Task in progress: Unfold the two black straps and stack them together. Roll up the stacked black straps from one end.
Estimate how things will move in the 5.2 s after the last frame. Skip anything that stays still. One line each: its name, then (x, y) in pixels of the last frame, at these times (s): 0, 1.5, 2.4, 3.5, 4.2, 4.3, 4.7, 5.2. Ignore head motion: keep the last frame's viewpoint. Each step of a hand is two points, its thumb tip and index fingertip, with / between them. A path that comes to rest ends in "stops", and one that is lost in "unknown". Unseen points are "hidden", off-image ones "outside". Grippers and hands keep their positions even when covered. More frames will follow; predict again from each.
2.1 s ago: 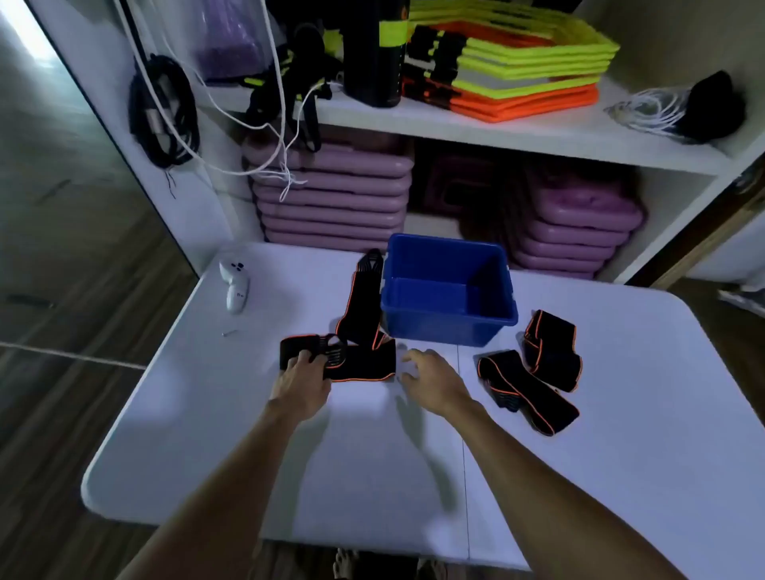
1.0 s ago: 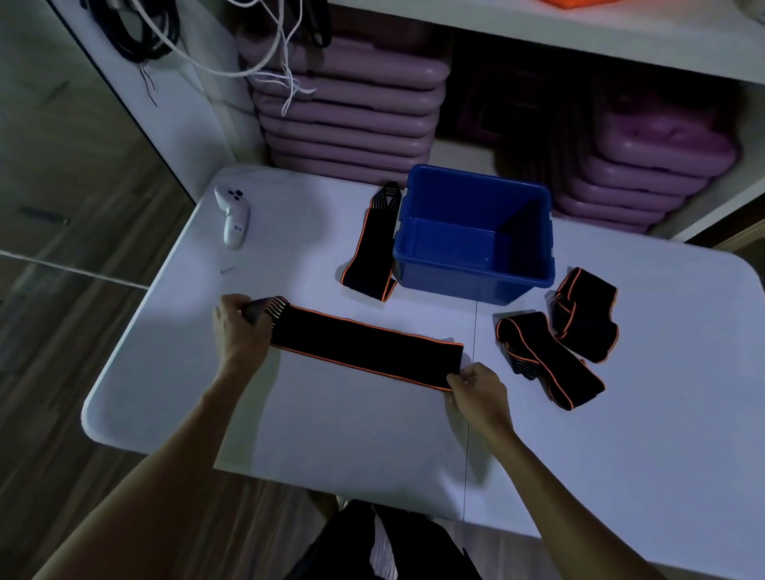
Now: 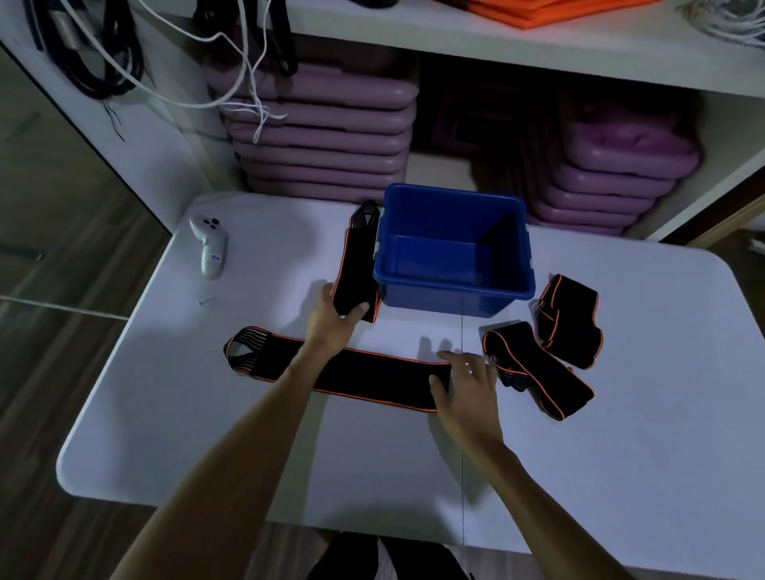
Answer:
black strap with orange trim: (353, 374) (353, 374) (339, 385) (323, 380) (311, 382) (315, 381) stops
black strap with orange trim: (357, 269) (396, 341) (341, 368) (327, 369) (314, 375) (318, 376) stops
left hand: (358, 305)/(340, 294) (342, 297)/(353, 284) (235, 346)/(232, 335) (319, 367)/(308, 341) (372, 437)/(355, 410) (395, 464)/(377, 433) (380, 452)/(373, 434) (355, 431)/(355, 422)
right hand: (434, 377)/(438, 354) (478, 384)/(470, 366) (431, 369)/(433, 372) (395, 407)/(393, 394) (386, 424)/(382, 405) (389, 428)/(381, 405) (405, 429)/(386, 409) (379, 405)/(371, 406)

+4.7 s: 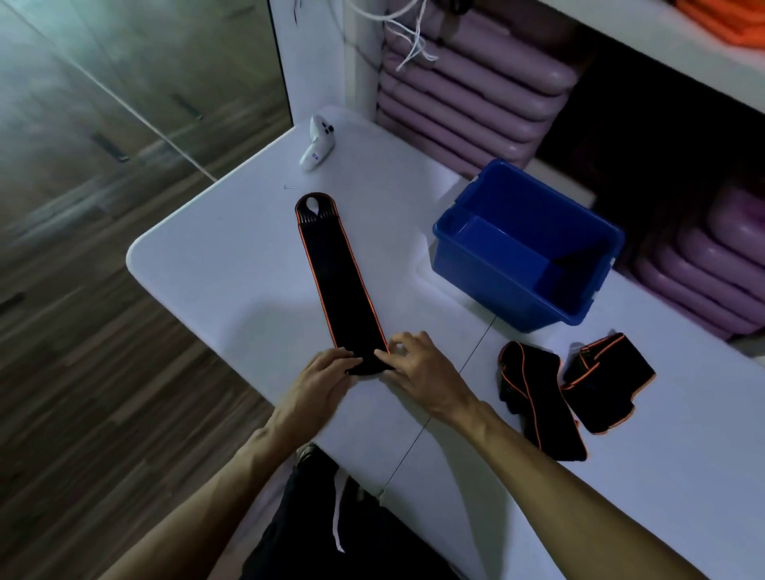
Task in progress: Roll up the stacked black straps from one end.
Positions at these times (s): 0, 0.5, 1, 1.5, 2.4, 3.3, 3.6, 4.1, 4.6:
black strap with orange trim: (338, 287) (338, 284) (338, 285) (343, 285) (339, 291) (341, 299) (338, 302) (330, 302) (326, 292)
black strap with orange trim: (343, 285) (343, 281) (342, 282) (346, 282) (342, 288) (345, 296) (339, 300) (333, 300) (328, 289)
left hand: (353, 371)/(357, 359) (344, 346)/(349, 341) (340, 342)/(341, 333) (344, 365)/(342, 341) (342, 336)/(333, 327) (338, 322)/(339, 304) (323, 321)/(329, 295) (336, 349)/(335, 326) (335, 331)/(330, 318)
right hand: (386, 371)/(380, 347) (376, 338)/(369, 337) (367, 332)/(369, 334) (372, 360)/(372, 330) (364, 330)/(362, 326) (377, 357)/(367, 327) (386, 361)/(367, 332) (371, 348)/(360, 326) (360, 328)/(350, 314)

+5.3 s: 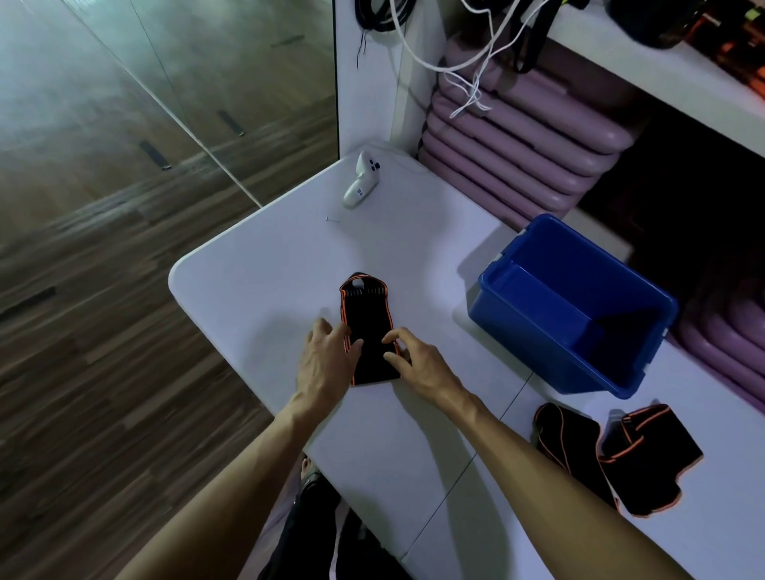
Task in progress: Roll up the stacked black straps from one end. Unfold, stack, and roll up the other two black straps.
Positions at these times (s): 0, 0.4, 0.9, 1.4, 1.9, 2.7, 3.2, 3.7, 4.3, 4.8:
black strap with orange trim: (367, 332) (365, 330) (366, 330) (369, 336) (369, 338) (383, 337) (461, 339) (469, 338) stops
black strap with orange trim: (369, 329) (368, 326) (368, 328) (370, 332) (370, 335) (383, 335) (462, 337) (470, 336) stops
black strap with orange trim: (571, 445) (571, 445) (571, 445) (571, 445) (571, 445) (571, 445) (571, 445) (571, 445) (616, 469) (655, 548)
left hand: (359, 340)/(353, 337) (373, 359)/(370, 338) (361, 376)/(362, 344) (358, 339)/(349, 329) (362, 362)/(352, 339) (365, 341)/(373, 324) (444, 332)/(461, 320) (441, 346)/(459, 311) (541, 447)/(532, 423) (486, 416)/(510, 427)
right hand: (387, 352)/(385, 342) (382, 358)/(384, 343) (384, 372)/(384, 339) (378, 337)/(387, 334) (373, 361)/(382, 333) (388, 346)/(404, 309) (466, 358)/(481, 329) (471, 355)/(498, 333) (562, 493)/(605, 485) (640, 573)/(628, 571)

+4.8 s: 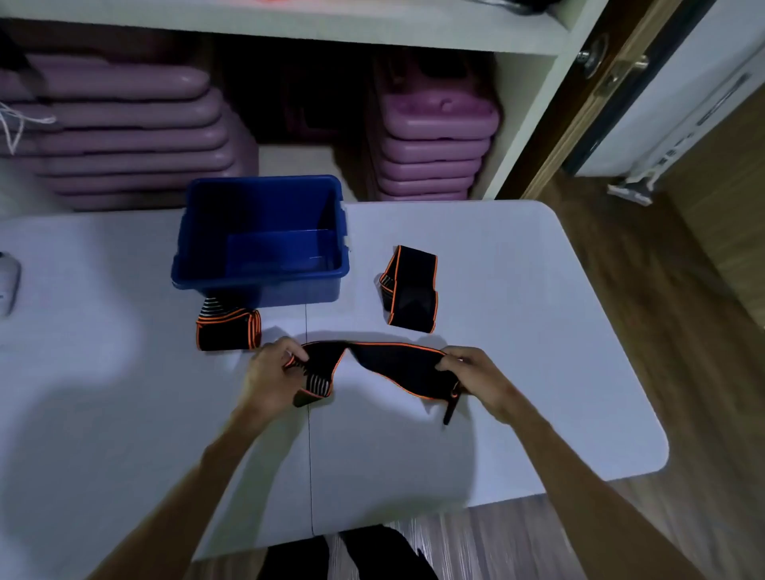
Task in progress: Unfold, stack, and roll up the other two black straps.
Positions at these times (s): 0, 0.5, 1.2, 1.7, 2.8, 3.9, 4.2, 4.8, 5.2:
black strap with orange trim: (382, 364) (333, 404) (316, 404) (316, 404) (316, 404) (229, 423) (170, 428) (55, 457) (85, 480)
black strap with orange trim: (410, 288) (410, 288) (410, 288) (420, 313) (356, 354) (266, 402) (219, 406) (175, 410) (166, 418)
left hand: (285, 373)/(302, 365) (236, 386)/(238, 369) (231, 374)/(212, 358) (348, 329)/(347, 331) (251, 376)/(246, 390) (125, 401)/(132, 393) (62, 401)/(67, 396) (160, 455)/(156, 437) (248, 489)/(234, 452)
right hand: (440, 366)/(434, 372) (428, 359)/(430, 361) (428, 315)/(439, 314) (445, 342)/(440, 350) (445, 317)/(436, 321) (340, 439)/(342, 379) (292, 450)/(299, 386) (252, 482)/(241, 421) (252, 484)/(239, 445)

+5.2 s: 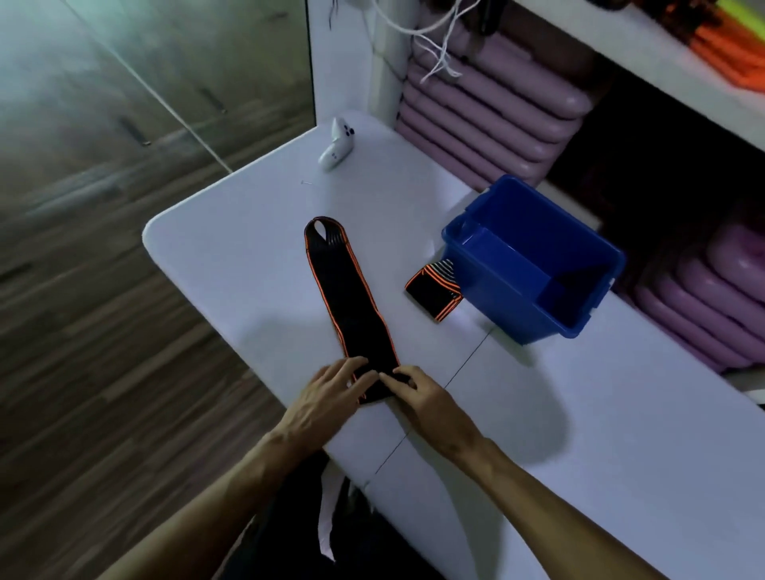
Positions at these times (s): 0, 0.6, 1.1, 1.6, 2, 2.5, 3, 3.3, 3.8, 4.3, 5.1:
black strap with orange trim: (348, 311) (356, 317) (360, 319) (366, 317) (370, 311) (369, 313) (375, 312) (372, 305) (367, 294) (368, 289) (376, 279)
black strap with orange trim: (351, 309) (352, 312) (358, 320) (363, 323) (363, 317) (360, 313) (365, 312) (364, 306) (361, 297) (362, 296) (369, 294)
left hand: (355, 405)/(372, 374) (369, 411)/(362, 382) (351, 329)/(350, 295) (364, 305)/(363, 272) (357, 323)/(357, 298) (371, 415)/(363, 383) (359, 404)/(359, 386) (361, 377)/(359, 368) (353, 336)/(350, 335) (351, 331)/(351, 321) (361, 336)/(364, 315)
right hand: (377, 409)/(380, 373) (396, 403)/(380, 376) (402, 400)/(377, 383) (392, 410)/(372, 394) (380, 414)/(370, 392) (380, 410)/(368, 390) (380, 397)/(366, 384) (379, 374)/(366, 363) (372, 338)/(364, 330) (375, 359)/(370, 341) (368, 373)/(369, 338)

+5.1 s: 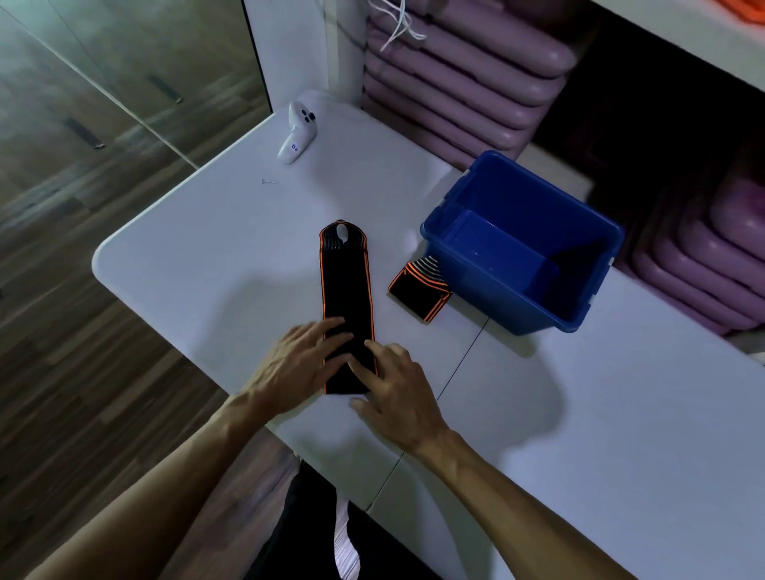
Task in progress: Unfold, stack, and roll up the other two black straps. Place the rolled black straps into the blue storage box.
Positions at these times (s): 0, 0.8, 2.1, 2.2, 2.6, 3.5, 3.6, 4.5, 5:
black strap with orange trim: (345, 309) (344, 307) (335, 321) (333, 321) (332, 321) (401, 339) (420, 346) (478, 215) (485, 211)
black strap with orange trim: (348, 306) (345, 305) (335, 317) (332, 318) (332, 319) (401, 337) (420, 344) (480, 213) (486, 209)
left hand: (344, 355)/(346, 329) (337, 334)/(326, 323) (328, 321)/(313, 314) (325, 322)/(311, 315) (331, 360)/(319, 324) (385, 350)/(399, 324) (405, 359)/(415, 326) (460, 202)/(473, 174) (466, 197)/(476, 165)
right hand: (357, 391)/(354, 353) (359, 333)/(359, 321) (350, 316)/(351, 310) (348, 318)/(350, 311) (348, 352)/(349, 314) (404, 356)/(411, 323) (423, 363)/(432, 332) (483, 237)/(498, 205) (475, 234)/(507, 192)

